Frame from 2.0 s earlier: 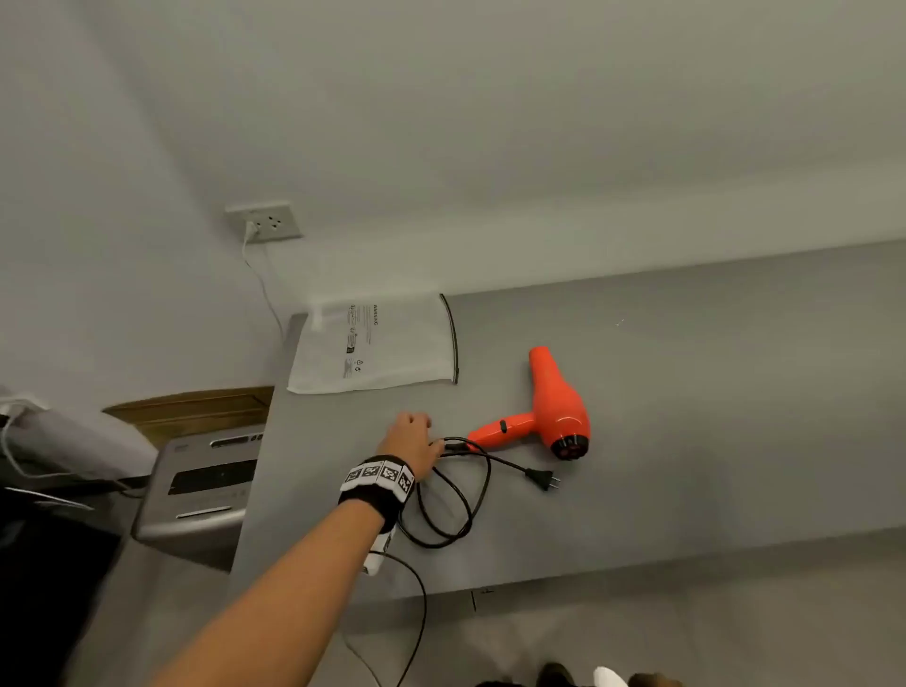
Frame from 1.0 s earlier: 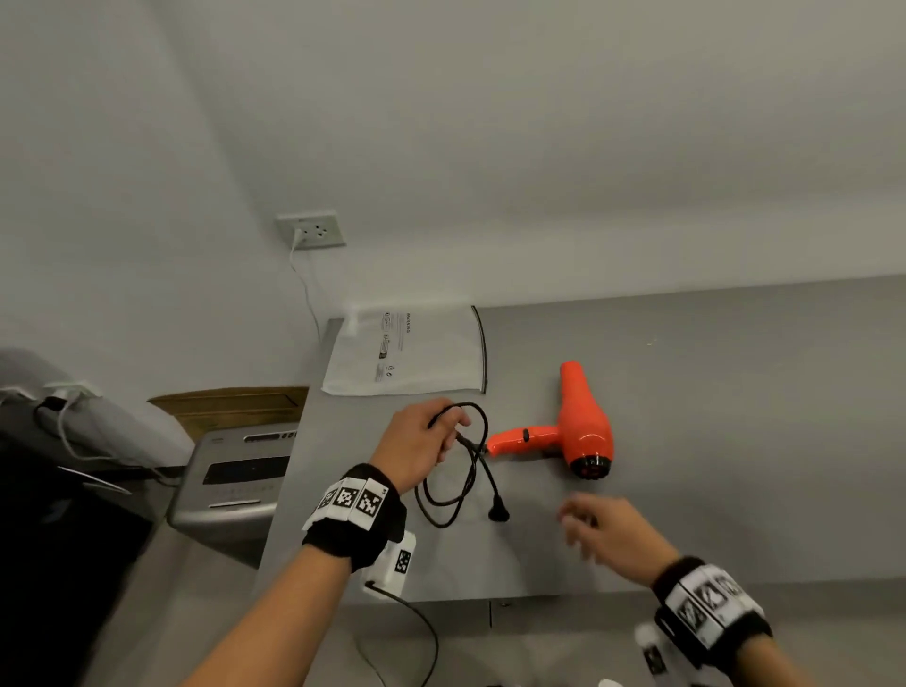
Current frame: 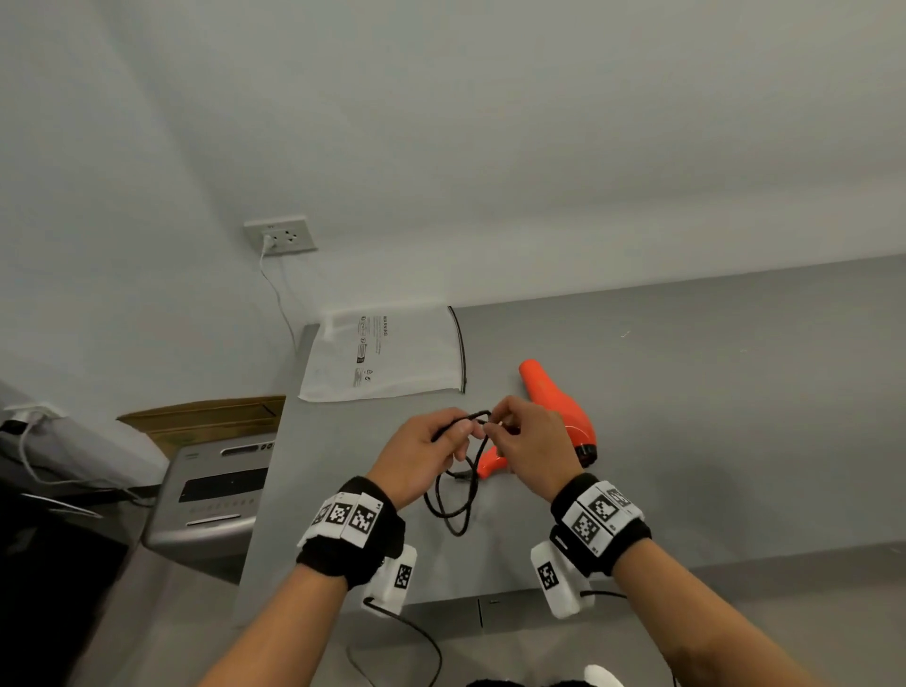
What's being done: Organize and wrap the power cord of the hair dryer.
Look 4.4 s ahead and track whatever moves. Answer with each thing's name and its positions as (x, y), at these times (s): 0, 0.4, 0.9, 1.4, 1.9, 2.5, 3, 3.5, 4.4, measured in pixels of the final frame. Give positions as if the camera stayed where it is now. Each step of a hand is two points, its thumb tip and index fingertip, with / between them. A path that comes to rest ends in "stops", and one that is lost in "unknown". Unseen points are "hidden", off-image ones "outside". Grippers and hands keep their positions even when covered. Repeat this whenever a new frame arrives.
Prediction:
orange hair dryer: (561, 411) (562, 410) (543, 413) (545, 446) (532, 422) stops
black power cord: (460, 475) (485, 479) (502, 493) (506, 449) (496, 467) (482, 439) (471, 454) (474, 452) (490, 491)
left hand: (464, 421)/(480, 436) (454, 430)/(473, 422) (397, 431)/(414, 440) (495, 494)/(496, 432) (478, 455)/(497, 463) (423, 447)/(441, 456) (460, 433)/(474, 450) (473, 447)/(477, 461) (496, 465)/(499, 474)
right hand: (487, 424)/(493, 425) (498, 423)/(499, 432) (562, 427)/(557, 433) (517, 374)/(513, 383) (540, 450)/(545, 460) (580, 424)/(582, 438) (536, 435)/(537, 445) (494, 450)/(479, 430) (505, 432)/(506, 440)

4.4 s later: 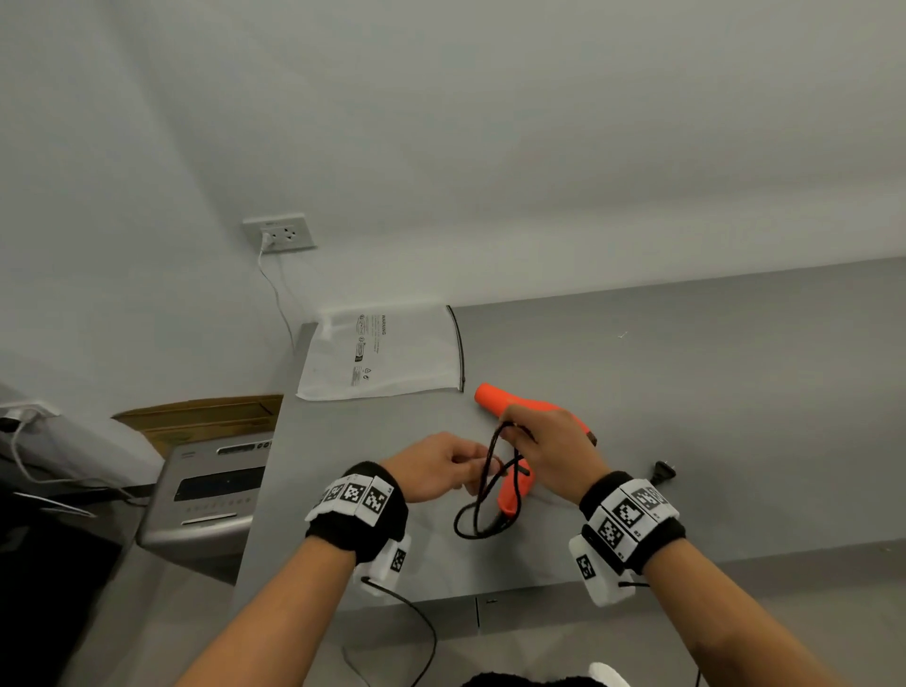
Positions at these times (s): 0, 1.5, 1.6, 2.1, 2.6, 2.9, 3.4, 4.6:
orange hair dryer: (527, 412) (527, 412) (527, 412) (527, 412) (527, 412) (543, 443) (447, 464) (447, 505)
black power cord: (490, 489) (454, 475) (452, 467) (509, 433) (557, 514) (503, 452) (492, 386) (488, 391)
left hand: (496, 463)/(498, 472) (388, 376)/(405, 389) (424, 383)/(438, 397) (480, 444)/(478, 400) (495, 562)/(494, 561) (483, 452)/(498, 456) (417, 345)/(439, 358) (458, 361)/(486, 363)
right hand: (505, 430)/(506, 438) (530, 447)/(518, 428) (483, 438)/(474, 420) (530, 381)/(518, 393) (568, 367)/(553, 370) (516, 391)/(506, 412) (511, 398)/(509, 442) (506, 392)/(518, 407)

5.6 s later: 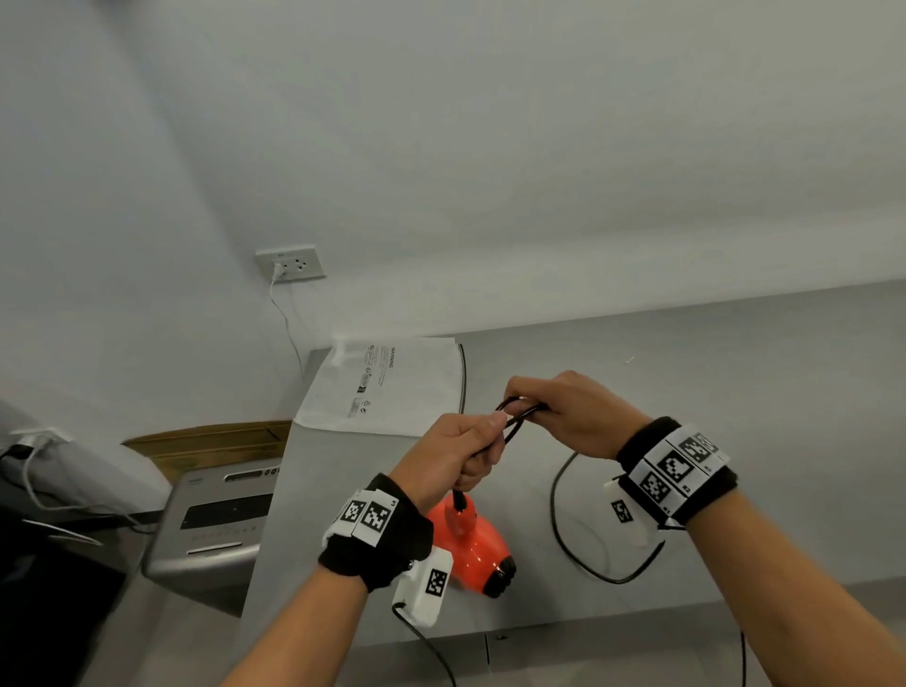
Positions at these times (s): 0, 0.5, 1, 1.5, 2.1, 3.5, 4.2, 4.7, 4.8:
orange hair dryer: (471, 547) (479, 549) (472, 543) (471, 550) (476, 543) (462, 520) stops
black power cord: (515, 416) (500, 444) (500, 435) (508, 437) (479, 428) (484, 427) (494, 427) (475, 442) (479, 440)
left hand: (503, 411)/(491, 458) (522, 432)/(544, 442) (498, 416)/(523, 421) (500, 419)/(482, 461) (486, 412)/(497, 424) (460, 395)/(464, 424) (465, 403)/(469, 432) (457, 399)/(457, 428) (461, 399)/(460, 427)
right hand: (515, 406)/(519, 409) (508, 456)/(504, 459) (535, 420)/(515, 394) (513, 420)/(521, 434) (516, 447)/(497, 431) (546, 523)/(565, 545) (481, 457)/(480, 456) (600, 488)/(608, 514) (615, 471)/(617, 498)

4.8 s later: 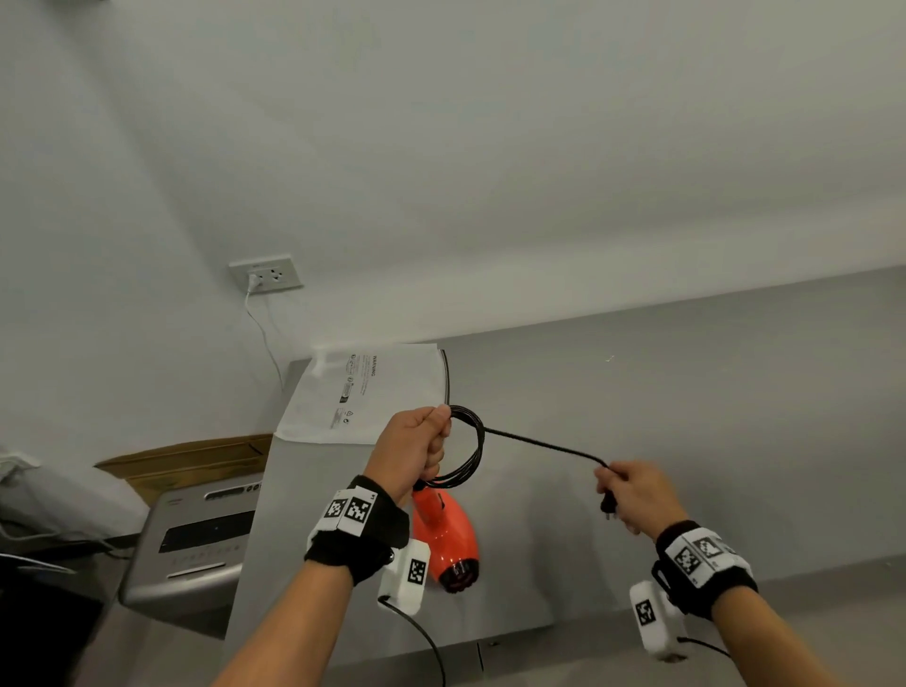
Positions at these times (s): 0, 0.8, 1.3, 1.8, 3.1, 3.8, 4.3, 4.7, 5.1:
orange hair dryer: (446, 535) (447, 535) (447, 535) (442, 526) (451, 530) (441, 517) (442, 520) (453, 517) (459, 507)
black power cord: (463, 446) (456, 441) (466, 445) (443, 441) (468, 444) (464, 437) (471, 432) (472, 435) (482, 436)
left hand: (442, 406)/(442, 435) (442, 403)/(445, 434) (443, 403)/(445, 432) (425, 398)/(430, 424) (448, 406)/(472, 429) (421, 398)/(406, 365) (469, 434)/(459, 424) (473, 410)/(469, 399) (468, 399)/(484, 383)
right hand: (598, 471)/(601, 498) (465, 440)/(465, 438) (469, 485)/(454, 462) (511, 556)/(521, 577) (467, 424)/(470, 425) (488, 413)/(482, 425) (494, 404)/(478, 410) (499, 411)/(483, 409) (504, 423)/(498, 423)

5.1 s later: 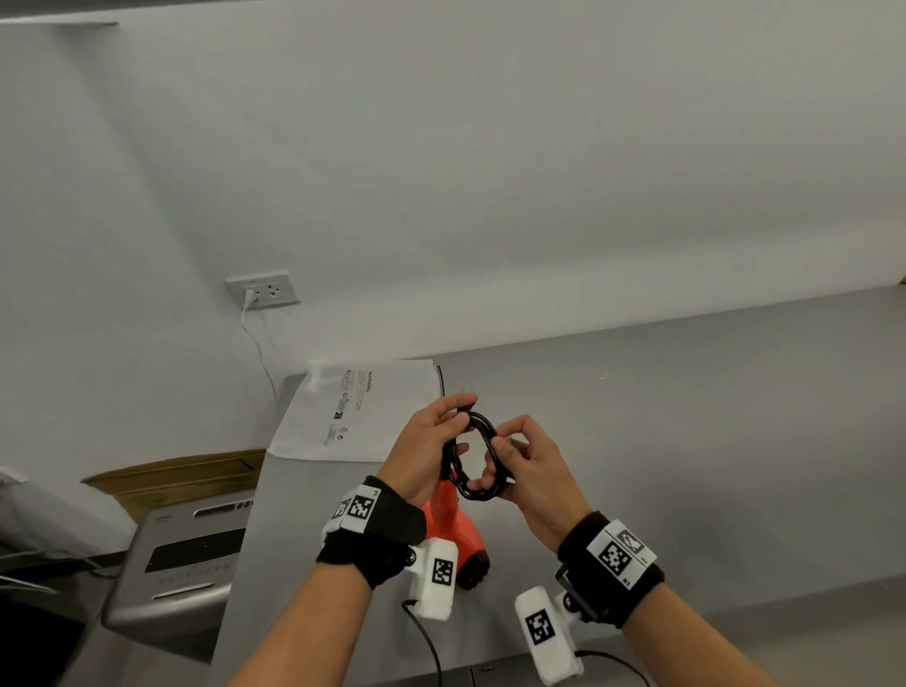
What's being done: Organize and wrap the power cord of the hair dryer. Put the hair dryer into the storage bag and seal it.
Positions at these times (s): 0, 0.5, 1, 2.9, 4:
orange hair dryer: (453, 528) (475, 531) (484, 527) (472, 526) (472, 526)
black power cord: (476, 456) (551, 463) (609, 520) (581, 503) (581, 503)
translucent zip storage bag: (357, 409) (357, 409) (357, 409) hidden (423, 426)
left hand: (463, 418)/(479, 402) (518, 449)/(511, 394) (500, 532)/(478, 495) unknown
right hand: (498, 442)/(492, 443) (551, 422)/(541, 423) (621, 504)/(611, 505) unknown

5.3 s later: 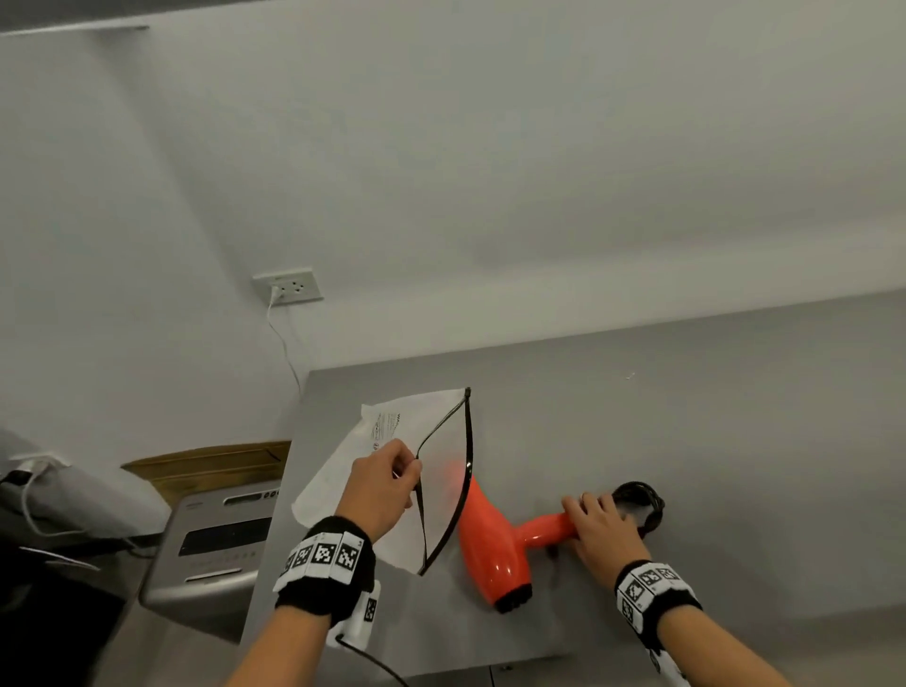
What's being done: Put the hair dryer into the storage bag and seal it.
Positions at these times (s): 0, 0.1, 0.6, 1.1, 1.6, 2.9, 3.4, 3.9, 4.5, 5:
orange hair dryer: (494, 547) (480, 550) (529, 422) (482, 439) (483, 436) (472, 529) (466, 553) (497, 559) (499, 521) (497, 517)
black power cord: (638, 507) (639, 532) (579, 595) (537, 646) (534, 603) (527, 477) (518, 438) (502, 446) (510, 468) (507, 469)
translucent zip storage bag: (392, 460) (385, 458) (370, 445) (404, 432) (469, 432) (475, 505) (473, 526) (495, 534) (505, 480) (498, 477)
left hand: (416, 460)/(413, 472) (409, 456)/(406, 469) (402, 437)/(398, 450) (440, 423)/(437, 435) (526, 530)/(519, 534) (443, 425)/(451, 426) (440, 420)/(448, 424) (445, 425)/(436, 401) (407, 411)/(416, 422) (403, 417)/(416, 420)
right hand: (576, 543)/(568, 509) (587, 585)/(568, 539) (580, 530)/(576, 543) (524, 532)/(522, 563) (537, 481)/(536, 511) (566, 448)/(571, 439) (510, 470)/(512, 488) (529, 489)/(535, 504) (618, 421)/(595, 426) (580, 375)/(571, 362)

